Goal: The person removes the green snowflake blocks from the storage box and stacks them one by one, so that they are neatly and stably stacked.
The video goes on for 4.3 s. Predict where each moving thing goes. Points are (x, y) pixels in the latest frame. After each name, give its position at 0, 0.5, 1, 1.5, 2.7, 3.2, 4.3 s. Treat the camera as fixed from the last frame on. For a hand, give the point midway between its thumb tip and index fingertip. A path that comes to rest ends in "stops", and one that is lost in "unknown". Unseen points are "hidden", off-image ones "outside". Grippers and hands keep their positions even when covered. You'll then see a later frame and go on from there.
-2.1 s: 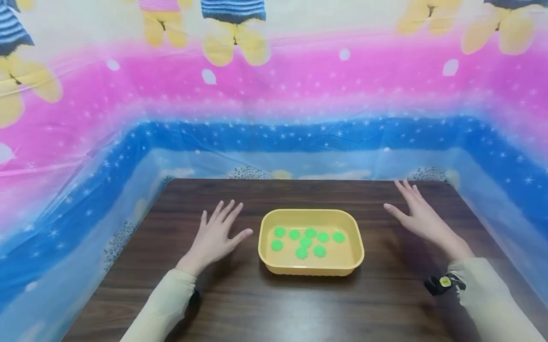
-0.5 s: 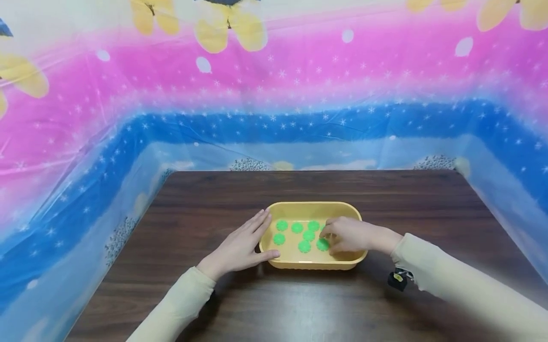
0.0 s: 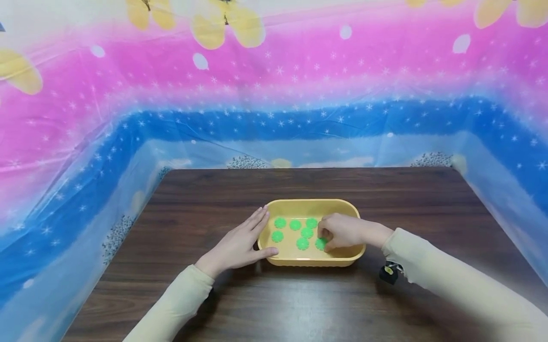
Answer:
green snowflake block: (320, 244) (318, 243) (318, 212) (361, 173) (383, 207) stops
right hand: (315, 241) (311, 240) (314, 212) (352, 177) (373, 206) (375, 207) (375, 201)

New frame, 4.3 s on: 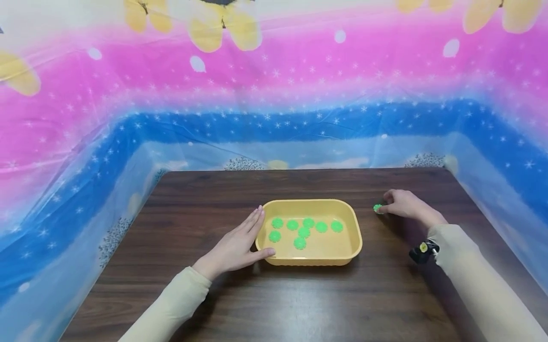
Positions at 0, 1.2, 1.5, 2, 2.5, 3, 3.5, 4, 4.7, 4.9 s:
green snowflake block: (292, 225) (292, 225) (292, 225) (292, 225) (291, 226) (290, 232) (283, 220) (294, 198) (346, 172) (362, 175)
right hand: (370, 201) (314, 209) (300, 213) (286, 220) (288, 226) (285, 231) (278, 214) (289, 196) (337, 170) (355, 171)

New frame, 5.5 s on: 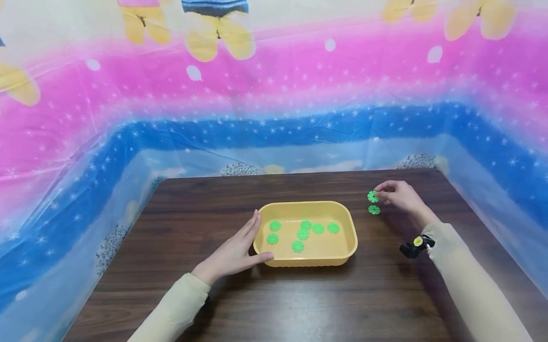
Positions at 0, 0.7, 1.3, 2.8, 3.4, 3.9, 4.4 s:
green snowflake block: (373, 197) (373, 209) stops
right hand: (365, 191) (365, 204) (361, 209) stops

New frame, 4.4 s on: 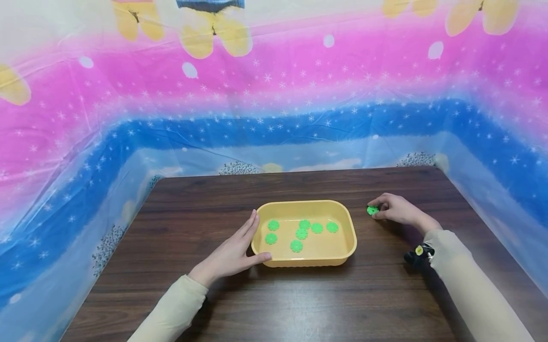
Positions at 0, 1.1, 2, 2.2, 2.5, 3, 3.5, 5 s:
green snowflake block: (301, 234) (301, 234) (301, 234) (301, 234) (301, 234) (301, 235) (300, 232) (374, 205)
right hand: (361, 209) (357, 197) (288, 216) (288, 221) (293, 229) (295, 230) (292, 225) (366, 200)

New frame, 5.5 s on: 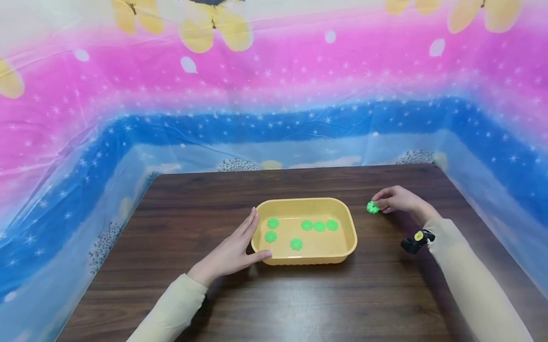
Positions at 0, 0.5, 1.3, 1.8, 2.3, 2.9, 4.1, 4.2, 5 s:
green snowflake block: (296, 244) (296, 244) (296, 244) (296, 244) (296, 244) (296, 244) (295, 246) (294, 246) (278, 222)
right hand: (364, 201) (364, 202) (362, 206) (361, 207) (358, 191) (299, 187) (292, 241) (292, 240) (277, 220)

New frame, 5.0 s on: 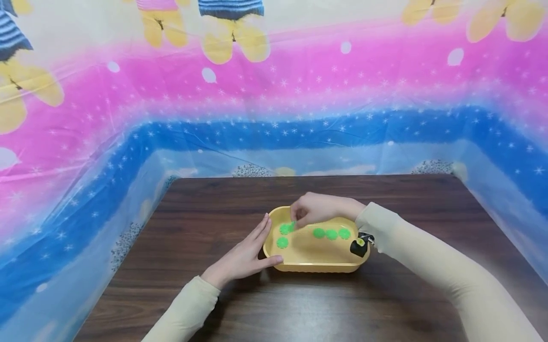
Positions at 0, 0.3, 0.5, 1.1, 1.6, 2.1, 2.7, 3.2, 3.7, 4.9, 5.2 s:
green snowflake block: (291, 227) (294, 207) (309, 193) (358, 182) (386, 195) (389, 210) (388, 215) (388, 216) (388, 216) (386, 217) hidden
right hand: (290, 225) (289, 209) (302, 191) (351, 177) (378, 188) (381, 203) (380, 208) (381, 208) (382, 211) (334, 184) (308, 189)

